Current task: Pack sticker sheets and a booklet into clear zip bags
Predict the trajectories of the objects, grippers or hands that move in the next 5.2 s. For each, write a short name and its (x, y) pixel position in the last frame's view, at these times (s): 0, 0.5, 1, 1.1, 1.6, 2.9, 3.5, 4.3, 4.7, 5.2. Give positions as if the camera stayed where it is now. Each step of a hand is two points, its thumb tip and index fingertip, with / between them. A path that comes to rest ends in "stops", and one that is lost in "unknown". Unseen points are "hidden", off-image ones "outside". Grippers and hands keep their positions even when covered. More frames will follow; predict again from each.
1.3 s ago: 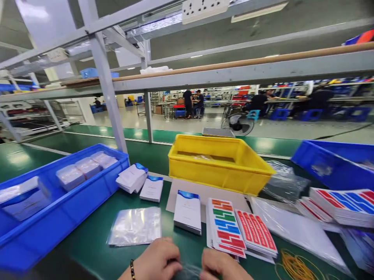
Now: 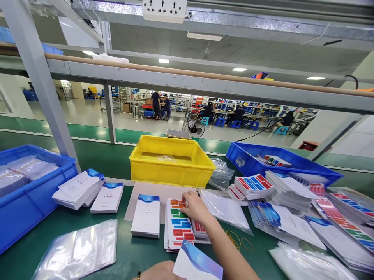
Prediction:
clear zip bag: hidden (204, 271) (204, 271) (204, 271) (204, 271) hidden outside outside (178, 277) outside
white and blue booklet: (198, 264) (185, 262) hidden hidden hidden hidden hidden hidden hidden hidden
multicolor sticker sheet: (181, 222) (197, 225) (189, 254) (187, 262) (184, 261) (185, 251) (189, 223) (186, 243) hidden hidden
red sticker sheet: (199, 226) (199, 226) (199, 226) (199, 226) (202, 217) (184, 256) (184, 229) (184, 248) (177, 279) outside
left hand: outside (175, 243)/(190, 259) unknown
right hand: (183, 208)/(182, 203) (200, 200)/(198, 208) (200, 217)/(206, 213) (199, 217)/(205, 216) (206, 218)/(213, 223) (193, 235)/(189, 225) (197, 221)/(196, 213) (191, 233)/(188, 219) (186, 247)/(183, 241) (185, 254)/(179, 244)

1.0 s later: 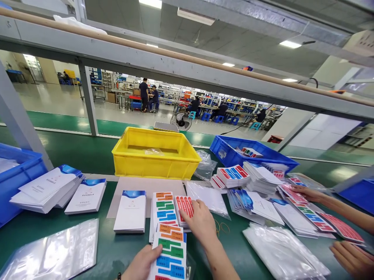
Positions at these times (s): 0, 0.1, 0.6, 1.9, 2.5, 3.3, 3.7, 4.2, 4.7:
clear zip bag: (188, 264) (188, 264) (188, 264) hidden (166, 279) (166, 278) (162, 273) (163, 279) (164, 279)
multicolor sticker sheet: (173, 247) (171, 255) (168, 255) (170, 245) (174, 216) (171, 236) hidden hidden hidden
red sticker sheet: (185, 208) (185, 208) (187, 208) (168, 253) (169, 224) (168, 243) (161, 276) outside outside
right hand: (185, 208)/(191, 203) (184, 209)/(190, 206) (191, 209)/(197, 212) (178, 229)/(174, 218) (182, 214)/(181, 205) (176, 226)/(174, 212) (171, 241)/(168, 234) (169, 247)/(164, 238) (170, 238)/(173, 245)

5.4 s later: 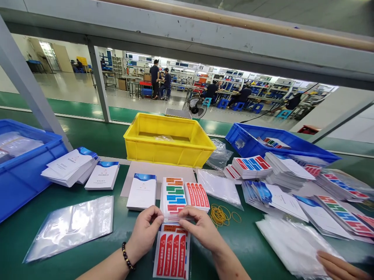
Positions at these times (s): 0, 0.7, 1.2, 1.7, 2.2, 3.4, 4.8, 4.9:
clear zip bag: (172, 250) (167, 246) (188, 161) (181, 160) stops
red sticker sheet: (171, 254) (166, 251) (188, 162) (180, 162) stops
clear zip bag: hidden hidden hidden hidden hidden (127, 259) (137, 274) (198, 255)
white and blue booklet: (142, 191) (142, 191) (142, 191) (142, 191) (142, 191) (142, 191) (142, 192) (142, 202)
left hand: (166, 216)/(163, 222) (167, 222)/(165, 226) (167, 231)/(172, 226) (171, 243)/(176, 239) (91, 221)/(86, 226) (147, 238)/(139, 256) (140, 242)/(135, 264) (124, 224)/(137, 243)
right hand: (179, 219)/(181, 224) (176, 241)/(170, 231) (193, 157)/(192, 160) unknown

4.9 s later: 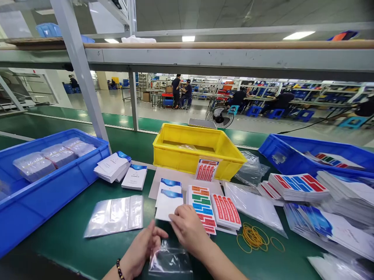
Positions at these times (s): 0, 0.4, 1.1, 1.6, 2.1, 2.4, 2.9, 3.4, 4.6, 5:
clear zip bag: (170, 261) (170, 261) (170, 261) (170, 261) (170, 261) (170, 261) (170, 261) (170, 261) (199, 258) (198, 252)
white and blue booklet: (169, 205) (182, 249) (203, 258) hidden hidden hidden hidden hidden hidden hidden
multicolor sticker sheet: (202, 208) (202, 208) (215, 222) (200, 246) (200, 243) (200, 244) (198, 243) (200, 240) (211, 219) hidden
red sticker sheet: (226, 210) (226, 210) (226, 210) (226, 210) (224, 207) (225, 208) (231, 209) (199, 242) (210, 223) (196, 258)
left hand: (157, 220)/(167, 240) (175, 242)/(185, 252) (196, 226)/(211, 242) (200, 227)/(203, 238) (198, 226)/(201, 237) (198, 226)/(201, 236) (193, 224)/(199, 234) (199, 233)/(203, 236) (194, 235)/(196, 242) (193, 231)/(194, 237)
right hand: (171, 221)/(170, 226) (206, 192)/(201, 187) (222, 197)/(223, 203) (234, 206)/(236, 212) (232, 207)/(237, 216) (233, 207)/(237, 215) (242, 207)/(242, 209) (210, 229)/(213, 228) (222, 215)/(218, 209) (206, 231)/(202, 229)

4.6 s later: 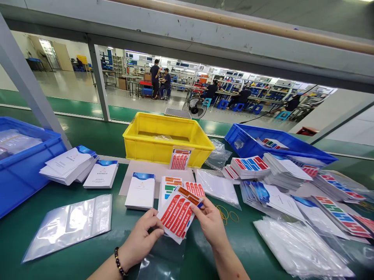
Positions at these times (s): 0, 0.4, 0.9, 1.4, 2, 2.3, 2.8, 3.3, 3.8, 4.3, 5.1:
red sticker sheet: (177, 215) (162, 255) (163, 264) (162, 268) (161, 262) stops
clear zip bag: hidden hidden hidden hidden hidden (68, 231) (140, 238) (137, 246) (154, 242) (156, 252) (180, 255)
white and blue booklet: (140, 190) (140, 190) (140, 190) (140, 190) (140, 190) (140, 190) (140, 190) (140, 190) (140, 190) (140, 190) (146, 214)
left hand: (163, 229)/(164, 236) (162, 225)/(163, 231) (165, 223)/(159, 230) (167, 230)/(163, 237) (94, 217)/(89, 227) (82, 223)/(79, 234) (157, 229)/(152, 242) (158, 227)/(152, 240) (152, 223)/(144, 233) (147, 243)/(147, 249) (133, 207)/(150, 218)
right hand: (189, 204)/(187, 198) (174, 222)/(171, 221) (174, 233)/(168, 223) (167, 230)/(169, 239) (174, 219)/(174, 222) (169, 225)/(168, 233) (160, 236)/(150, 220) (159, 232)/(160, 244) (158, 243)/(155, 229) (168, 247)/(175, 256) (153, 222)/(149, 226)

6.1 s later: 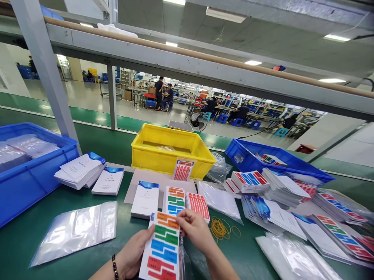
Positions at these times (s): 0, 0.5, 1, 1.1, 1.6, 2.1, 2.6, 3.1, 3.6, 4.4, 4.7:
clear zip bag: (184, 261) (184, 261) (184, 261) (184, 261) (184, 261) (165, 251) (166, 251) (164, 250) (163, 250) (219, 250) (223, 248)
multicolor sticker sheet: (163, 247) (171, 246) (165, 237) (163, 239) (177, 225) (181, 214) (177, 222) hidden hidden hidden hidden
red sticker sheet: (198, 206) (197, 206) (191, 214) (171, 228) (173, 230) (178, 221) (174, 229) (161, 266) (161, 266) (219, 254) (223, 252)
left hand: (159, 225)/(168, 235) (171, 228)/(173, 237) (159, 214)/(169, 226) (158, 214)/(170, 225) (170, 244)/(172, 246) (165, 238)/(165, 247) (168, 238)/(167, 245) (167, 231)/(166, 232) (164, 227)/(163, 238) (161, 230)/(165, 235) (163, 230)/(165, 235)
right hand: (181, 210)/(181, 218) (202, 203)/(206, 210) (196, 212)/(195, 211) (182, 225)/(181, 226) (187, 215)/(184, 212) (191, 211)/(189, 209) (186, 215)/(185, 203) (172, 247)/(166, 246) (173, 245)/(168, 246) (242, 251)/(238, 254) (244, 255)/(241, 259)

